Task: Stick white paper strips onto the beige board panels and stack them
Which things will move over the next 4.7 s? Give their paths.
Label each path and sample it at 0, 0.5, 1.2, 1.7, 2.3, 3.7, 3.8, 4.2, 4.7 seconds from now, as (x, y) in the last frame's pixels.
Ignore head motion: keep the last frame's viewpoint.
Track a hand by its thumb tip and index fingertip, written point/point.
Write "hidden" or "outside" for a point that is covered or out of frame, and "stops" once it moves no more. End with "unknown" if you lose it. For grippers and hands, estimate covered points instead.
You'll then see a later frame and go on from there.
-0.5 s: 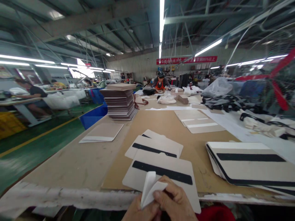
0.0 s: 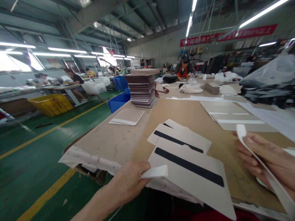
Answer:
bundle of white paper strips: (150, 174) (142, 156) (144, 154) (145, 154) (142, 152) (149, 148) (149, 149) (149, 151) (148, 152)
white paper strip: (263, 165) (199, 158) (187, 155) (189, 153) (186, 149) (183, 146) (182, 146) (186, 150) (186, 150)
left hand: (150, 177)/(151, 181) (154, 154)/(160, 151) (154, 155)/(161, 149) (155, 154)/(162, 148) (152, 154)/(161, 147) (163, 150)/(174, 144) (163, 150)/(173, 144) (160, 150)/(169, 144) (162, 151)/(170, 144)
right hand: (240, 138)/(237, 143) (175, 138)/(177, 140) (165, 142)/(164, 142) (169, 142)/(168, 140) (211, 159)/(210, 154) (203, 162)/(184, 151) (204, 162)/(187, 151) (230, 178)/(213, 163) (222, 157)/(206, 150)

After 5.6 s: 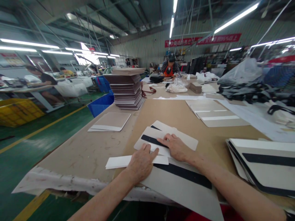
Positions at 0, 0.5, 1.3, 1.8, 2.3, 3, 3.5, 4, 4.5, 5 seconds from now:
bundle of white paper strips: (136, 161) (132, 160) hidden hidden (124, 152) (137, 175) (162, 199) (163, 203) (155, 191) (126, 173)
beige panel with black stripe: (182, 180) (182, 180) (204, 135) outside (269, 165) stops
beige panel with black stripe: (164, 141) (164, 141) (164, 141) (164, 141) (167, 147) (177, 179) (173, 177) stops
white paper strip: hidden hidden hidden hidden hidden hidden hidden (170, 181) (178, 200) (191, 165)
right hand: (170, 146)/(158, 139) (219, 167)/(216, 161) (244, 164)/(230, 155) (278, 169)/(284, 161) (215, 174)/(207, 171) (218, 195)/(209, 186) (181, 184)/(172, 165) (183, 182)/(179, 188) (198, 172)/(192, 174) (167, 149)/(167, 150)

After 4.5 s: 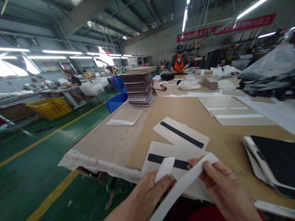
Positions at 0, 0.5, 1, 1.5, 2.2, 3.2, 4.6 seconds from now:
bundle of white paper strips: (163, 175) (138, 160) (138, 161) (138, 161) (135, 159) (134, 158) (136, 158)
white paper strip: (183, 184) (198, 156) (177, 154) (175, 154) (180, 151) stops
left hand: (171, 177)/(177, 187) (150, 159)/(156, 156) (151, 162)/(155, 155) (150, 162)/(153, 157) (147, 159)/(155, 154) (147, 159)/(155, 153) (149, 158)/(158, 151)
right hand: (205, 163)/(199, 164) (175, 141)/(175, 143) (157, 144)/(157, 145) (157, 146)/(157, 147) (210, 155)/(209, 156) (209, 153)/(209, 154) (227, 165)/(210, 156)

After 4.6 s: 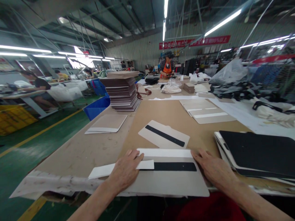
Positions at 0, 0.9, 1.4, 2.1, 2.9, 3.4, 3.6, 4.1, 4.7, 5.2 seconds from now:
bundle of white paper strips: (121, 168) hidden hidden (126, 178) (150, 189) (145, 191) (127, 175) (127, 159) stops
beige panel with black stripe: (164, 171) (238, 152) (243, 152) stops
beige panel with black stripe: (164, 135) (164, 135) (165, 147) (167, 164) stops
white paper strip: (164, 153) (206, 131) (237, 135) stops
white paper strip: hidden hidden hidden hidden hidden (194, 167) (204, 151) (170, 154) (167, 154) (163, 153)
right hand: (205, 160)/(192, 154) (245, 136)/(240, 121) (221, 129)/(218, 124) (188, 151)/(185, 144) (167, 170)/(162, 164) (204, 135)/(202, 138) (182, 126)/(183, 129) (145, 142)/(146, 143) stops

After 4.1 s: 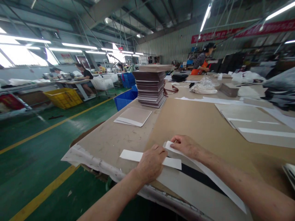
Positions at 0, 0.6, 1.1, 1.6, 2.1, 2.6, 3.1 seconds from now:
white paper strip: (205, 171) (199, 169) (193, 165) (199, 156) (197, 159) stops
left hand: (162, 163)/(167, 158) (163, 163)/(166, 159) (162, 163)/(166, 159) (160, 160)/(166, 158) (160, 159)/(167, 157) stops
right hand: (173, 146)/(172, 147) (171, 148)/(168, 148) (170, 147)/(169, 147) (194, 155)/(186, 145) (226, 169)/(220, 163) (231, 173)/(233, 172) (231, 170)/(233, 170)

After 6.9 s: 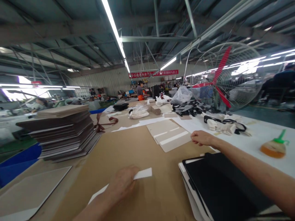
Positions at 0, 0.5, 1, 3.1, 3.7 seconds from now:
bundle of white paper strips: (122, 183) (152, 156) (116, 198) hidden outside
beige panel with white stripe: (175, 139) (175, 139) (156, 159) outside outside
left hand: (133, 177)/(139, 179) (160, 152)/(164, 152) (134, 188)/(141, 186) unknown
right hand: (191, 138)/(191, 140) (186, 138)/(188, 137) (172, 151)/(176, 153) outside outside

